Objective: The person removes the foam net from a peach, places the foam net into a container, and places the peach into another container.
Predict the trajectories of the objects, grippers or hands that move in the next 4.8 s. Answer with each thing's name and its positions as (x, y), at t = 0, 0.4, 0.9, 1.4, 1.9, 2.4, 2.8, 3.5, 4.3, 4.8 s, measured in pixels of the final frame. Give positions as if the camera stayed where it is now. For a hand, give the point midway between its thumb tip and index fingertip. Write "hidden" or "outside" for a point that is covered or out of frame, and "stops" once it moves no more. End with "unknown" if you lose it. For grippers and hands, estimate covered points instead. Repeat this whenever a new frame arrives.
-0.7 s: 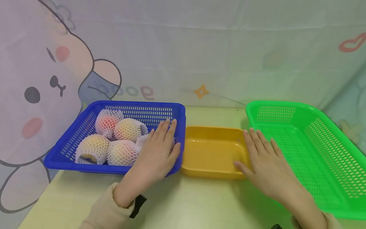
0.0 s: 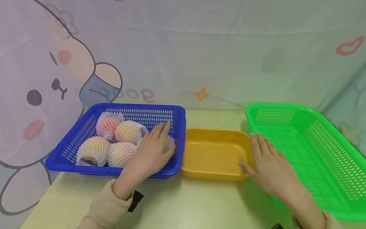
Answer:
white foam net sleeve: (158, 143) (158, 143) (158, 143) (162, 146) (163, 147) (165, 149) (164, 150) (163, 149) (162, 144) (160, 141)
left hand: (172, 132) (171, 134) (169, 137) (167, 140) (166, 144) (166, 146) (165, 148) (166, 146) (167, 140) (166, 137)
right hand: (240, 146) (243, 145) (248, 147) (251, 150) (255, 152) stops

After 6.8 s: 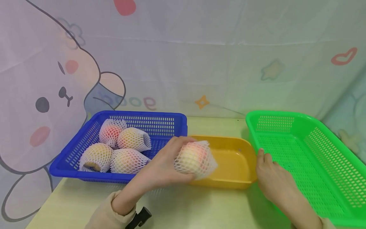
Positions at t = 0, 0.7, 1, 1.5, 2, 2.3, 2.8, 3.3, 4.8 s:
yellow-red peach: (191, 159) (196, 161) (199, 164) (202, 168) (205, 171) (205, 171) (203, 168) (204, 169) (211, 170)
white foam net sleeve: (194, 160) (199, 161) (202, 165) (205, 169) (207, 172) (207, 172) (205, 170) (207, 172) (210, 173)
left hand: (193, 156) (198, 159) (199, 160) (202, 164) (205, 167) (204, 167) (202, 164) (204, 164) (205, 165)
right hand: (255, 158) (248, 159) (244, 159) (231, 162) (223, 168) (221, 169) (216, 164) (211, 167) (214, 171)

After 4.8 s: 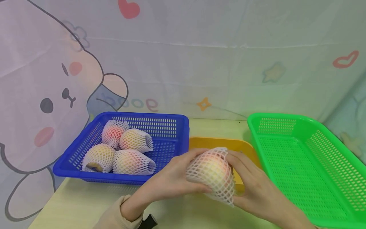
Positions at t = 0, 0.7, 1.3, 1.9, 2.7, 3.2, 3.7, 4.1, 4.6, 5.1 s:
yellow-red peach: (213, 171) (216, 171) (219, 169) (222, 168) (226, 165) (229, 163) (230, 162) (230, 163) (232, 163) (234, 164)
white foam net sleeve: (212, 174) (213, 175) (215, 175) (216, 173) (216, 170) (219, 167) (218, 166) (218, 165) (216, 164) (215, 163)
left hand: (207, 166) (207, 166) (208, 166) (207, 164) (206, 159) (202, 160) (200, 159) (198, 157) (197, 155) (196, 153)
right hand: (216, 172) (215, 173) (218, 174) (218, 172) (222, 168) (225, 166) (224, 165) (226, 164) (227, 163) (232, 163)

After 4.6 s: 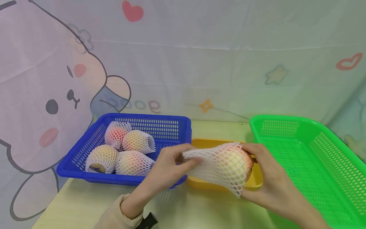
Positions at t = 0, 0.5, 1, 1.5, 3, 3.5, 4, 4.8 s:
yellow-red peach: (234, 165) (236, 165) (238, 165) (240, 167) (248, 167) (251, 165) (253, 158) (266, 163)
white foam net sleeve: (219, 166) (218, 165) (217, 164) (216, 165) (213, 161) (211, 158) (209, 153) (213, 148)
left hand: (200, 157) (199, 155) (198, 154) (198, 154) (195, 151) (194, 149) (193, 148) (199, 150)
right hand: (230, 165) (234, 165) (236, 164) (234, 164) (241, 164) (243, 164) (247, 159) (258, 163)

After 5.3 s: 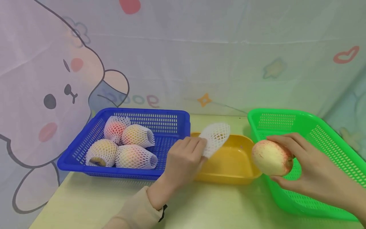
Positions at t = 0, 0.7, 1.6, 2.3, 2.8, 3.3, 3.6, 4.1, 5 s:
yellow-red peach: (272, 158) (283, 151) (288, 132) (281, 125) (280, 126) (280, 131) (280, 133) (282, 137) (276, 143)
white foam net sleeve: (213, 139) (210, 143) (205, 146) (203, 147) (202, 148) (203, 150) (204, 151) (204, 153) (203, 154)
left hand: (201, 142) (204, 144) (205, 147) (204, 147) (202, 148) (203, 152) (207, 157) (214, 162) (219, 159)
right hand: (263, 159) (274, 152) (278, 136) (274, 127) (272, 127) (272, 132) (273, 133) (274, 137) (269, 143)

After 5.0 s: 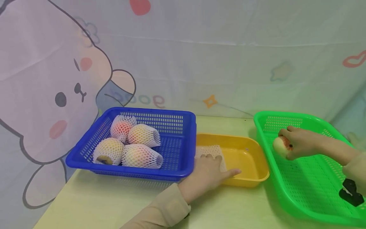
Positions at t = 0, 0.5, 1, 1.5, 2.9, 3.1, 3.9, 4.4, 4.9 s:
yellow-red peach: (283, 146) (280, 149) (277, 151) (277, 152) (282, 160) stops
left hand: (224, 161) (225, 163) (225, 164) (225, 164) (229, 160) (229, 160) (227, 156) (219, 153) (208, 152)
right hand: (276, 147) (273, 149) (269, 150) (268, 151) (266, 152) (267, 153) (267, 149) (267, 144) (268, 145)

